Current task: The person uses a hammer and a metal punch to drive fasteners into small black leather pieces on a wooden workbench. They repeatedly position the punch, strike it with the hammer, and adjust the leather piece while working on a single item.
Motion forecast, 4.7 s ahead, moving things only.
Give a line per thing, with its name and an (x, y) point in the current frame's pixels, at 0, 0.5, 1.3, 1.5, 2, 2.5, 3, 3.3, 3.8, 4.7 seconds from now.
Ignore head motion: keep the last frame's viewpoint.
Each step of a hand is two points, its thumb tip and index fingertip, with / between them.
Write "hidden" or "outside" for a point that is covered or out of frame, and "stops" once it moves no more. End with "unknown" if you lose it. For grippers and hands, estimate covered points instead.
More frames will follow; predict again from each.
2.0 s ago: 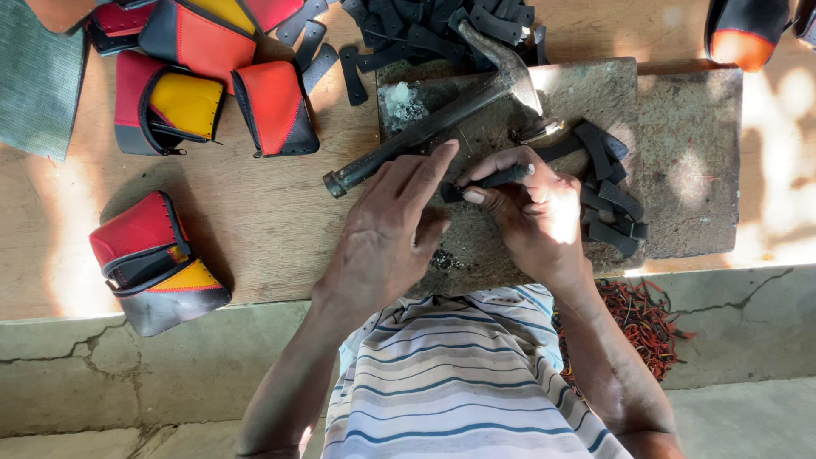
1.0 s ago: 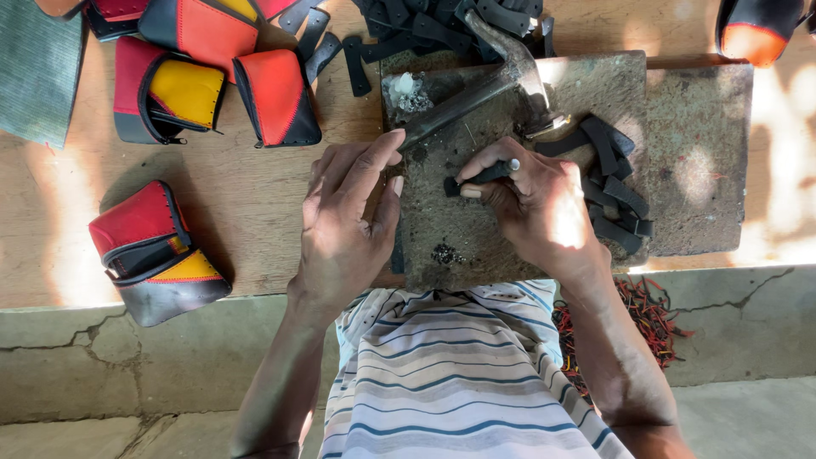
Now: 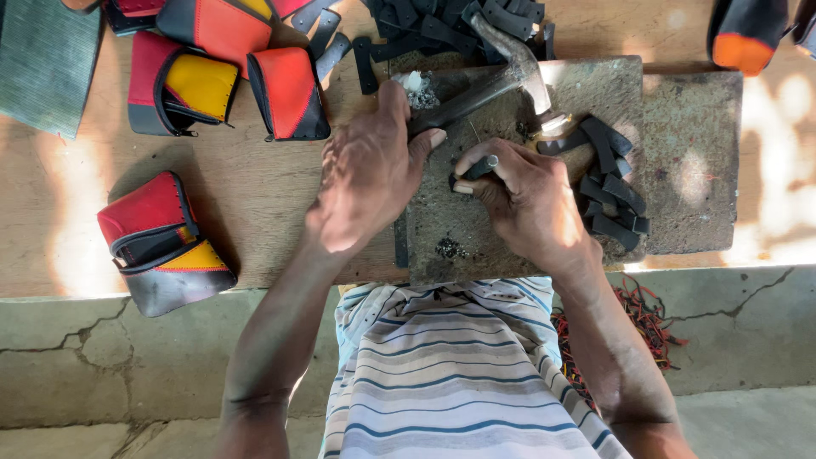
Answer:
steel claw hammer: (454, 107) (385, 91) (376, 84) (427, 139) (460, 113) stops
dark metal punch: (478, 168) (484, 175) (485, 179) (483, 180) (497, 171) (522, 156) (564, 179) (528, 215) (520, 223) (563, 217)
small black leather strip: (459, 184) (476, 188) (471, 185) (470, 185) (467, 183) (465, 180) (485, 155) hidden hidden hidden
small black leather strip: (599, 144) (599, 144) (599, 144) (599, 144) (599, 144) (599, 144) (599, 144) (599, 144) (611, 142) (496, 164)
left hand: (432, 132)/(398, 126) (329, 160)/(322, 105) (308, 187)/(312, 113) (345, 191)/(379, 137) (450, 137)/(453, 102) (457, 197)/(455, 172) (469, 180)/(464, 150) (514, 95)/(508, 42) (595, 145)/(607, 140) (490, 175)/(499, 146)
right hand: (488, 189)/(467, 168) (499, 193)/(477, 183) (484, 191)/(483, 184) (486, 187)/(472, 175) (487, 195)/(473, 170) (492, 164)/(507, 152) (539, 182)/(557, 170) (498, 223)/(512, 207) (505, 233)/(505, 212) (545, 222)/(550, 206)

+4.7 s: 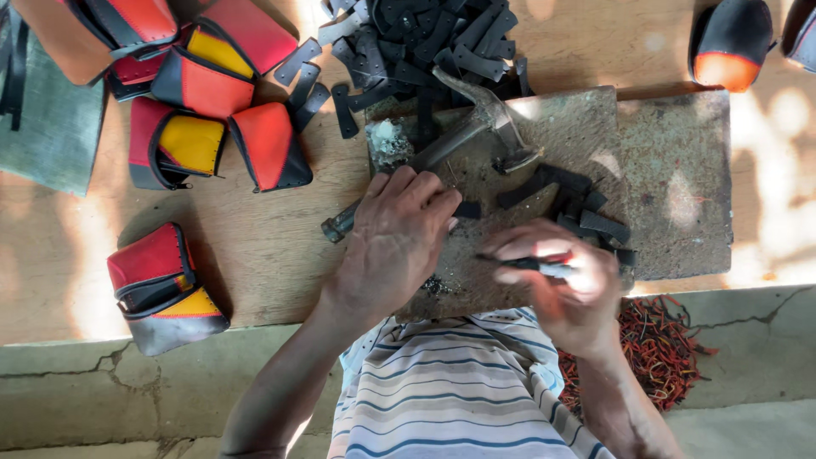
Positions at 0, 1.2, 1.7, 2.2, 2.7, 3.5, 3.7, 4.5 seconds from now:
dark metal punch: (525, 264) (503, 224) (497, 222) (498, 219) (475, 208) (467, 208) (471, 210) (463, 214)
small black leather strip: (464, 209) (441, 228) (441, 226) (445, 232) (429, 223) stops
left hand: (455, 224)/(459, 196) (428, 244)/(419, 183) (426, 241)/(427, 180) (431, 242)/(423, 172) (423, 235)/(405, 174) (339, 206)/(320, 165) (339, 206)/(320, 165) (383, 201)/(361, 161)
right hand: (510, 268)/(511, 255) (476, 231)/(480, 215) (470, 229)/(474, 214) (476, 225)/(479, 211) (453, 213)/(451, 204) (447, 215)/(446, 209) (457, 213)/(446, 211) (458, 221)/(439, 212)

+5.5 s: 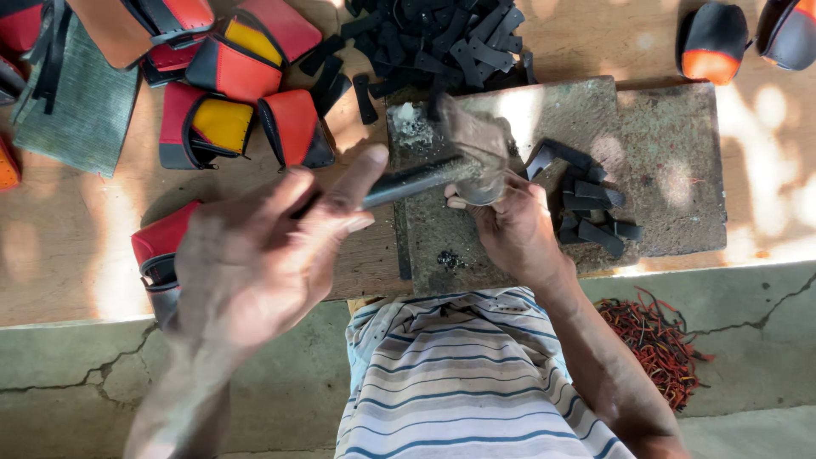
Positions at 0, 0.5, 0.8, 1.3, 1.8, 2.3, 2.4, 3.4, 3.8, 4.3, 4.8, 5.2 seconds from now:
steel claw hammer: (408, 182) (410, 167) (434, 111) (418, 120) (418, 120) (418, 120) (418, 120) (388, 123) (404, 136) (446, 116) (437, 126) (437, 126)
dark metal punch: (469, 194) (473, 198) (483, 178) (514, 155) (501, 161) (494, 177) (490, 178) (467, 177) (463, 177) (498, 165) (555, 145) (528, 164)
small black leather strip: hidden hidden (452, 194) (472, 181) (454, 183) (448, 186) (446, 187) (450, 193) (453, 192) (458, 187) stops
left hand: (346, 218)/(361, 155) (342, 209)/(360, 152) (414, 143)/(414, 109) (460, 230)/(439, 210) (448, 196)/(445, 169) (445, 205)/(443, 173) (446, 204)/(443, 172) (340, 167)/(327, 107) (314, 154)/(333, 114) (419, 128)/(419, 86) (496, 224)/(477, 206) (460, 203)/(454, 132)
right hand: (464, 198)/(449, 177) (474, 199)/(462, 186) (464, 190)/(463, 180) (477, 164)/(484, 161) (470, 173)/(477, 163) (478, 186)/(471, 172) (476, 187)/(468, 172) (468, 187)/(451, 175) (466, 187)/(449, 171) (470, 175)/(484, 162) (522, 155)/(529, 148) (503, 176)/(508, 164)

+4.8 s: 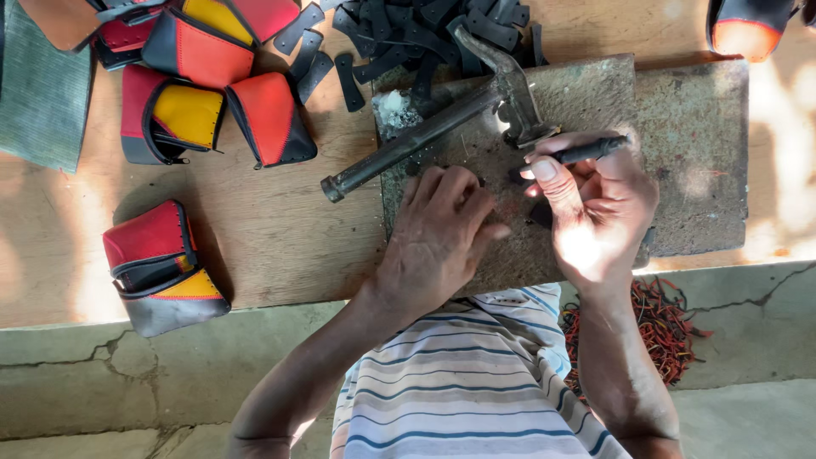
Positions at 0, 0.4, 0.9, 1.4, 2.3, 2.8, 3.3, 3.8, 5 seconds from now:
steel claw hammer: (440, 124) (440, 124) (440, 124) (440, 124) (439, 117) (383, 161) (380, 196) (377, 144) (423, 127)
dark metal punch: (576, 153) (544, 172) (494, 179) (488, 179) (465, 194) (471, 197) (467, 195) (472, 193) (519, 229)
small black leather strip: (465, 193) (467, 192) (444, 197) (446, 197) (442, 200) (454, 212) hidden hidden hidden
left hand: (503, 234)/(483, 214) (464, 210)/(461, 135) (446, 218)/(436, 131) (329, 182)/(315, 124) (439, 133)/(407, 106) (305, 220)/(297, 168) (316, 242)/(304, 178) (296, 207)/(311, 149) (491, 70)/(494, 72)
right hand: (537, 163)/(546, 154) (514, 184)/(520, 170) (474, 188)/(474, 176) (465, 191)/(467, 179) (469, 206)/(449, 190) (458, 205)/(452, 194) (458, 202)/(453, 196) (470, 199)/(458, 188) (480, 238)/(498, 222)

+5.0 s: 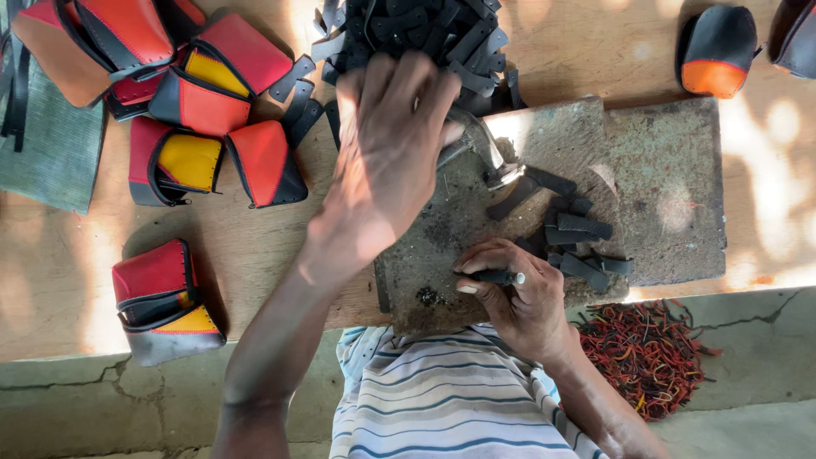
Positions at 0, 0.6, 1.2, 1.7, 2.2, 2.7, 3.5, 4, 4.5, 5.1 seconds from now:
steel claw hammer: (440, 153) (440, 153) (440, 153) (440, 153) (440, 153) (440, 153) (440, 153) (396, 182) (349, 247) (350, 267)
dark metal punch: (492, 275) (482, 279) (510, 246) (513, 241) (470, 226) (465, 227) (452, 232) (450, 240) (445, 248) (443, 245)
small black leather strip: (551, 180) (534, 179) (510, 177) (444, 240) (425, 241) (428, 239) (423, 241) (424, 243) hidden hidden
left hand: (456, 133)/(457, 136) (535, 203)/(553, 170) (493, 196)/(487, 193) (436, 258)/(427, 197) (429, 258)/(416, 191) (333, 216)/(308, 180) (351, 210)/(334, 172) (375, 213)/(364, 206) (296, 291)/(294, 244) (269, 285)/(308, 236)
right hand: (456, 284)/(472, 270) (459, 287)/(467, 269) (485, 245)/(496, 231) (482, 247)/(490, 232) (446, 235)/(453, 221) (439, 238)/(445, 225) (439, 240)/(430, 235) (439, 244)/(433, 240) (449, 252)/(429, 242) (443, 244)/(428, 238)

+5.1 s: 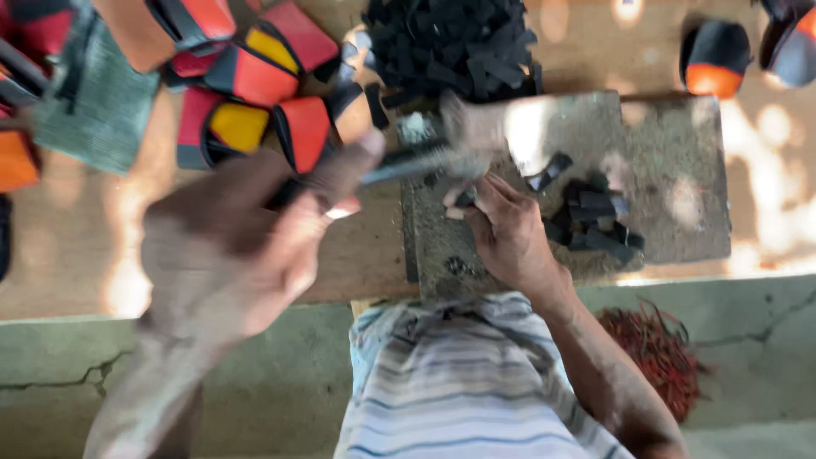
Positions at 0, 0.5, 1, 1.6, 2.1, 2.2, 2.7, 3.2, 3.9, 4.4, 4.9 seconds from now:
steel claw hammer: (402, 163) (432, 127) (426, 140) (426, 140) (426, 140) (426, 140) (426, 140) (426, 140) (426, 140) (426, 140) (413, 125)
dark metal punch: (464, 198) (489, 174) (501, 164) (540, 156) (530, 165) (526, 166) (516, 171) (491, 177) (484, 178) (482, 179) (469, 188)
small black leather strip: hidden hidden (452, 197) (461, 186) (461, 181) (459, 182) (457, 187) (446, 190) stops
left hand: (327, 181)/(371, 127) (399, 153)/(414, 109) (461, 201)/(440, 186) (452, 198)/(454, 150) (457, 212)/(441, 125) (450, 210)/(437, 126) (445, 208)/(430, 125) (436, 206)/(427, 125) (435, 208)/(428, 128) (401, 180)/(390, 116) (394, 157)/(380, 151)
right hand: (464, 199)/(452, 189) (471, 188)/(470, 175) (469, 172)/(488, 163) (508, 167)/(520, 153) (497, 176)/(506, 163) (495, 179)/(507, 164) (480, 183)/(495, 162) (462, 189)/(467, 174) (461, 192)/(461, 179) (476, 193)/(458, 179) (470, 199)/(453, 183)

